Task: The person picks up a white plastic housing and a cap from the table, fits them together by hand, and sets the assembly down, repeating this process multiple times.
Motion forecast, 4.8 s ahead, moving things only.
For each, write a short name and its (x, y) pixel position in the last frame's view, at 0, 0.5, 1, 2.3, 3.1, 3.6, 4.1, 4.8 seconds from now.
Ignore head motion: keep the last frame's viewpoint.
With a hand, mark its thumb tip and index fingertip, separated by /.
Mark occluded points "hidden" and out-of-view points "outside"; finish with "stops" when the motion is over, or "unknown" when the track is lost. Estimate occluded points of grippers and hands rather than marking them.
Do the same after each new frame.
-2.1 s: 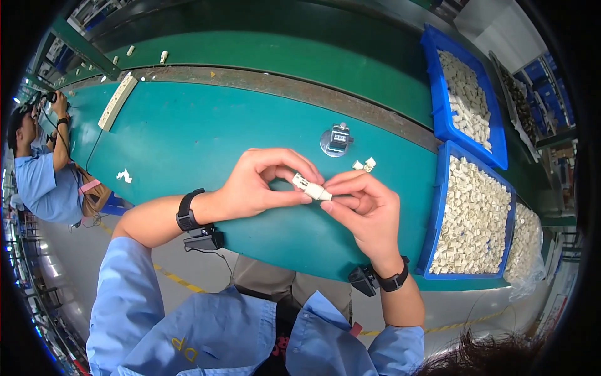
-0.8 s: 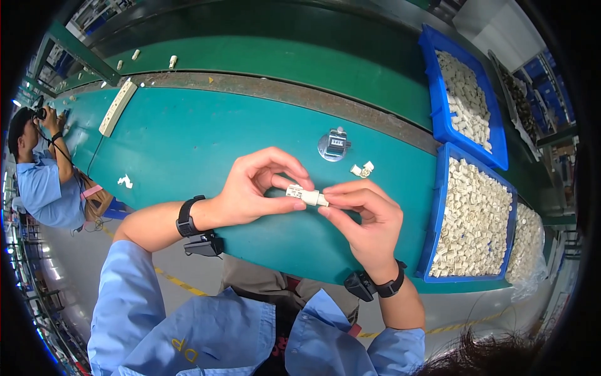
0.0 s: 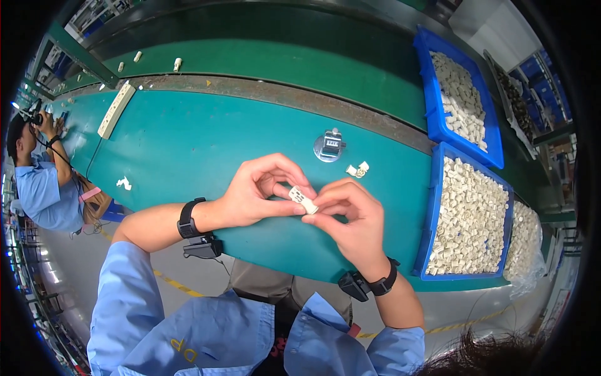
white plastic housing: (301, 199) (450, 103) (442, 40) hidden hidden hidden hidden hidden
white plastic housing: (177, 65) (177, 65) (177, 65) (177, 65) (279, 184) (286, 189) (281, 189) (278, 190)
small white cap: (364, 166) (364, 166) (364, 166) hidden hidden (316, 190) (308, 197) (308, 197)
left hand: (298, 210)/(302, 184) (308, 179)/(330, 133) (316, 177)/(346, 132) (230, 81)/(233, 67) (286, 188)/(291, 169) (291, 206)/(297, 176) (289, 203)/(294, 180) (291, 203)/(298, 176)
right hand: (308, 216)/(316, 201) (432, 162)/(417, 139) (396, 164)/(389, 151) (461, 68)/(461, 52) (363, 176)/(362, 173) (315, 194)/(315, 179) (305, 202)/(303, 187) (303, 202)/(314, 166)

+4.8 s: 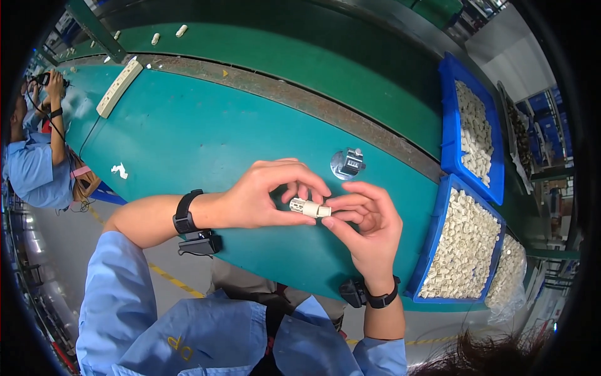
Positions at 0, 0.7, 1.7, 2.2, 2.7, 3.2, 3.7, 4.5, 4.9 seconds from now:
white plastic housing: (304, 207) (304, 207) (302, 211) (315, 218) (274, 292) (313, 279) hidden hidden hidden
white plastic housing: (181, 30) (181, 30) (181, 30) (181, 30) (181, 30) (181, 30) (181, 30) (181, 30) (236, 35)
small white cap: (365, 189) (365, 189) (365, 189) (365, 189) (365, 189) (365, 189) (365, 189) (366, 196) (384, 178)
left hand: (312, 219)/(326, 194) (311, 220)/(323, 194) (309, 227)/(319, 196) (317, 232)/(332, 211) (299, 191)/(309, 173) (310, 186)/(318, 179) (310, 200)/(349, 161) (234, 55)/(232, 25) (238, 43)/(240, 29)
right hand: (326, 221)/(343, 186) (324, 221)/(342, 195) (320, 223)/(335, 201) (322, 233)/(325, 190) (291, 264)/(284, 253) (303, 283)/(296, 273) (424, 174)/(416, 152) (368, 207)/(372, 196) (386, 188)/(386, 181)

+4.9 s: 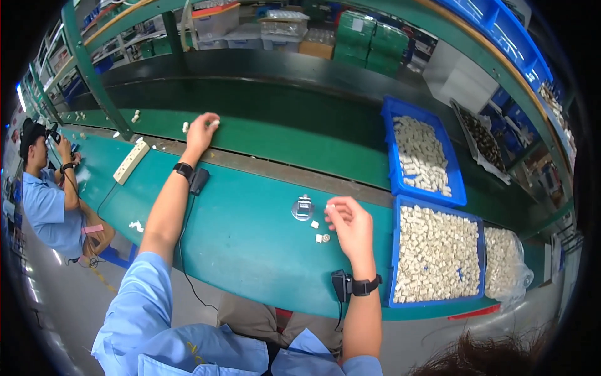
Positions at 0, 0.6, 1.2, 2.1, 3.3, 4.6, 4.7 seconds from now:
white plastic housing: (215, 123) (275, 214) (263, 213) (260, 213) (257, 210) (413, 176) (422, 169)
small white cap: (331, 208) (312, 213) (291, 225) (288, 220) (284, 225) hidden hidden
left hand: (217, 130)/(217, 118) (277, 228)/(281, 213) (273, 231)/(275, 215) (274, 234)/(273, 217) (272, 232)/(267, 206) (282, 218)/(292, 189) (283, 220)/(294, 193)
right hand: (327, 211)/(327, 207) (309, 215)/(305, 205) (291, 226)/(288, 217) (287, 227)/(287, 212) (283, 230)/(296, 202) (388, 171)/(393, 165) (406, 163)/(412, 157)

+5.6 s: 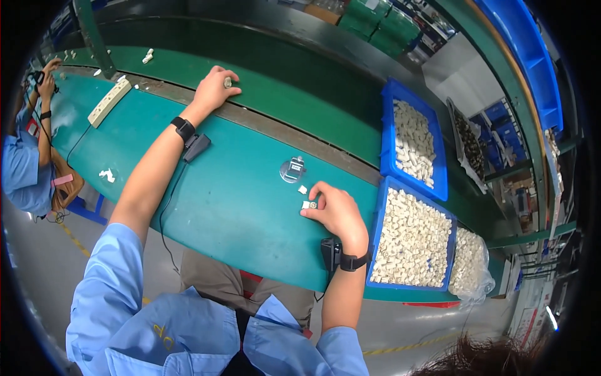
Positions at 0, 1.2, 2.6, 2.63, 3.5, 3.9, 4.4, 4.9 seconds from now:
white plastic housing: (228, 83) (284, 181) (275, 176) (275, 177) (271, 179) (271, 180) (367, 141) hidden
small white cap: (313, 205) (305, 180) (289, 180) (289, 181) (286, 181) (284, 184) hidden hidden
left hand: (234, 89)/(234, 76) (270, 191)/(279, 169) (267, 188)/(265, 167) (267, 188)/(265, 166) (266, 191)/(265, 167) (266, 193)/(268, 166) (268, 187)/(280, 152) (280, 186)/(306, 153)
right hand: (306, 214)/(317, 200) (304, 184)/(302, 173) (291, 192)/(296, 178) (291, 192)/(296, 178) (288, 192)/(293, 180) (287, 194)/(290, 184) (369, 160)/(361, 147) (313, 199)/(317, 188)

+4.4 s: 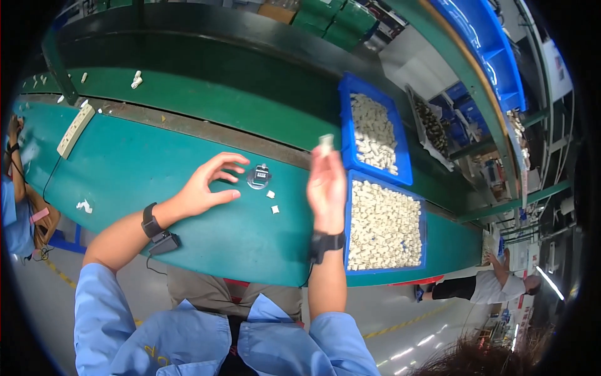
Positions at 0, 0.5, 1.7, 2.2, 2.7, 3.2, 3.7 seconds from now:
pair of white plastic housings: (137, 79) (137, 79) (186, 78) (282, 224) (378, 237) (524, 266) hidden
small white cap: (275, 209) (277, 212) (303, 195) (318, 224) (395, 242) (519, 271) (556, 299)
left hand: (238, 198)/(245, 163) (249, 195)/(269, 161) (178, 91)/(177, 93) (266, 226)/(269, 222) (342, 254)/(351, 233) (482, 297)/(489, 267) (525, 332)/(535, 301)
right hand: (330, 159)/(322, 148) (282, 203)/(284, 191) (297, 198)/(295, 190) (309, 224)/(307, 216) (371, 255)/(376, 237) (491, 291)/(497, 269) (530, 322)/(542, 299)

